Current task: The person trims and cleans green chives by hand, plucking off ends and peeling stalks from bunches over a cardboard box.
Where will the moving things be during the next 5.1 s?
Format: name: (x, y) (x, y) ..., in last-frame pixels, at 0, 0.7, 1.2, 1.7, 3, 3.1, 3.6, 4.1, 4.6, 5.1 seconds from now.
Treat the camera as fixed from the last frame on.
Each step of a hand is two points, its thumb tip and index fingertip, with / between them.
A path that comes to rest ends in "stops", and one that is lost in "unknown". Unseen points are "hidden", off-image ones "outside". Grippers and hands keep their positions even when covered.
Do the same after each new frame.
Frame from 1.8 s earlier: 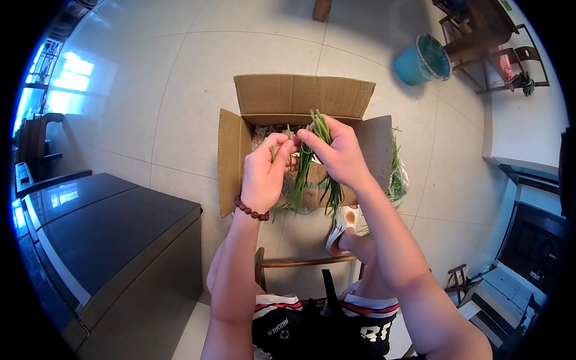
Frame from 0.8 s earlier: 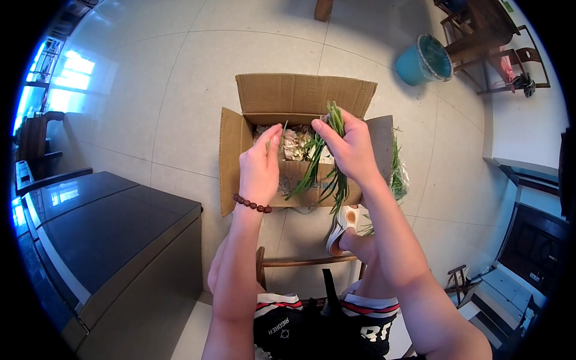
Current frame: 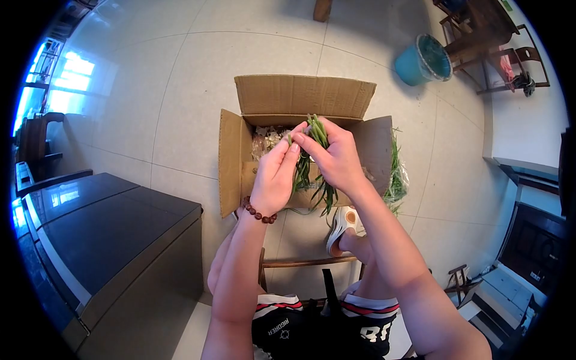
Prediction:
bunch of green chives: (315, 157) (310, 166) (300, 176) (280, 165) (282, 165) (297, 159) (340, 171) (344, 167) (336, 161) (309, 176)
left hand: (295, 143)/(305, 128) (290, 141)/(297, 149) (288, 145)/(297, 143) (253, 133)/(271, 138) (215, 127)/(244, 125) (207, 131)/(241, 124) (191, 134)/(228, 125) (189, 135)/(227, 125) (323, 174)/(331, 199) (327, 170)/(325, 175)
right hand: (300, 137)/(302, 135) (304, 129)/(302, 121) (291, 141)/(292, 123) (292, 151)/(281, 131) (286, 186)/(297, 193) (302, 188)/(308, 193) (339, 186)/(350, 186) (341, 182)/(350, 185) (340, 188)/(343, 192) (315, 210)/(317, 209)

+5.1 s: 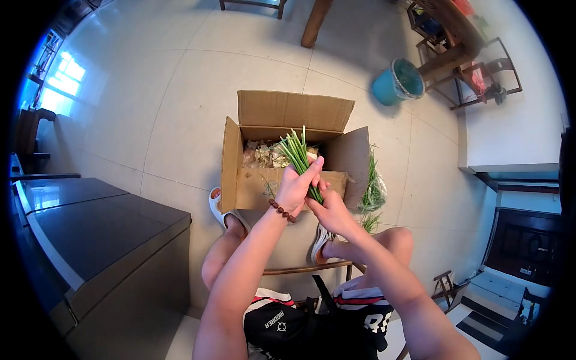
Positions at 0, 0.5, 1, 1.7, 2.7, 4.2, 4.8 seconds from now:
bunch of green chives: (304, 169) (306, 186) (305, 192) (297, 192) (326, 159) stops
left hand: (320, 160)/(317, 167) (314, 151)/(309, 170) (312, 149)/(306, 170) (257, 129)/(263, 158) (300, 144)/(299, 134) (234, 124)/(238, 121) (291, 142)/(288, 132)
right hand: (309, 200)/(309, 200) (305, 210)/(311, 215) (300, 208)/(306, 213) (313, 213)/(316, 213) (320, 181)/(330, 193) (327, 193)/(339, 198) (327, 191)/(340, 197)

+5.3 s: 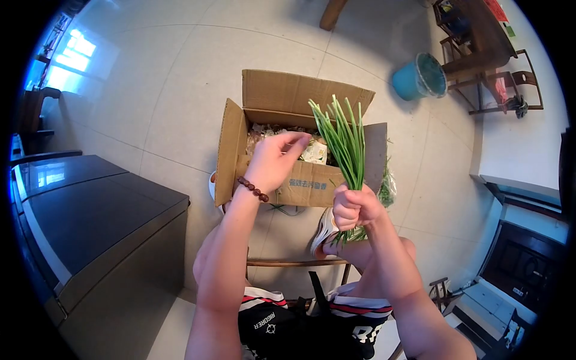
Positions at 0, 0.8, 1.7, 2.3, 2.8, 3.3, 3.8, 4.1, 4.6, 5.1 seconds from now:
bunch of green chives: (348, 157) (327, 165) (330, 164) (332, 163) (315, 162) (289, 167) (263, 160) (261, 162) (290, 176) (273, 168)
left hand: (302, 139)/(305, 136) (301, 128)/(303, 118) (304, 141)/(297, 122) (261, 111)/(267, 109) (317, 136)/(328, 138) (247, 112)/(260, 126) (199, 112)/(215, 127) (192, 114)/(210, 131) (254, 115)/(267, 139) (227, 110)/(234, 134)
right hand: (348, 191)/(357, 203) (316, 200)/(330, 209) (325, 196)/(335, 204) (326, 193)/(337, 203) (309, 193)/(325, 206) (309, 187)/(311, 196) (339, 161)/(333, 163) (347, 154)/(343, 149) (288, 195)/(290, 179) (295, 188)/(296, 188)

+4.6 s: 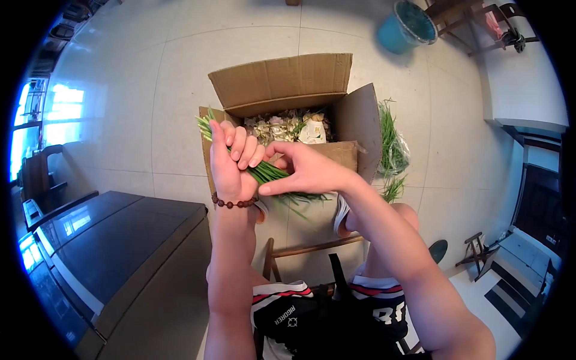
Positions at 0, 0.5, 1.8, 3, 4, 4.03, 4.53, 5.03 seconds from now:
bunch of green chives: (263, 171) (244, 167) hidden (235, 174) (226, 165) (226, 164) stops
left hand: (209, 122)/(228, 141) (186, 125)/(198, 145) unknown
right hand: (266, 191)/(269, 172) (273, 182)/(276, 180) (309, 157)/(297, 151) (284, 156)/(273, 144) (295, 192)/(300, 181) (293, 191)/(297, 181) (274, 175)/(276, 164) (273, 172)/(271, 165)

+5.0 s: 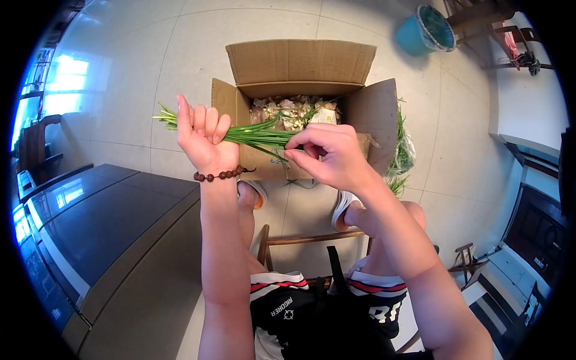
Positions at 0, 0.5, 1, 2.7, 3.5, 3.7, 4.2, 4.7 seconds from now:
bunch of green chives: (243, 135) (242, 135) (241, 134) (245, 135) (234, 135) (229, 135) stops
right hand: (293, 153)/(292, 145) (294, 150)/(293, 146) (296, 153)/(292, 147) (293, 153)/(289, 148) (308, 132)/(310, 132) (329, 112)/(329, 116) (333, 131)/(320, 125) (329, 141)/(325, 140)

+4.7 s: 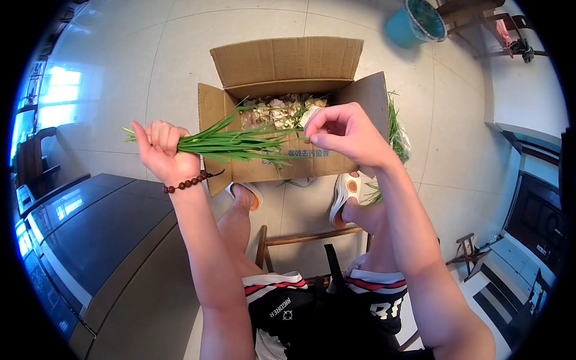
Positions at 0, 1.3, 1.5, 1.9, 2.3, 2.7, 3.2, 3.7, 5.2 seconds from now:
bunch of green chives: (216, 144) (219, 154) (222, 155) (220, 154) (220, 154) (220, 154) (225, 156) (226, 156) (245, 171)
left hand: (132, 125)/(151, 147) (134, 120)/(152, 144) (139, 115)/(156, 140) (139, 115)/(157, 141) (139, 115)/(157, 141) (139, 115)/(158, 140) (144, 113)/(162, 139) (149, 111)/(167, 137) (199, 93)/(205, 120)
right hand: (315, 141)/(311, 139) (305, 128)/(281, 134) (300, 141)/(283, 135) (290, 156)/(280, 150) (283, 161)/(276, 156) (293, 151)/(288, 150) (279, 162)/(274, 156) (276, 162)/(275, 158) (276, 126)/(253, 174)

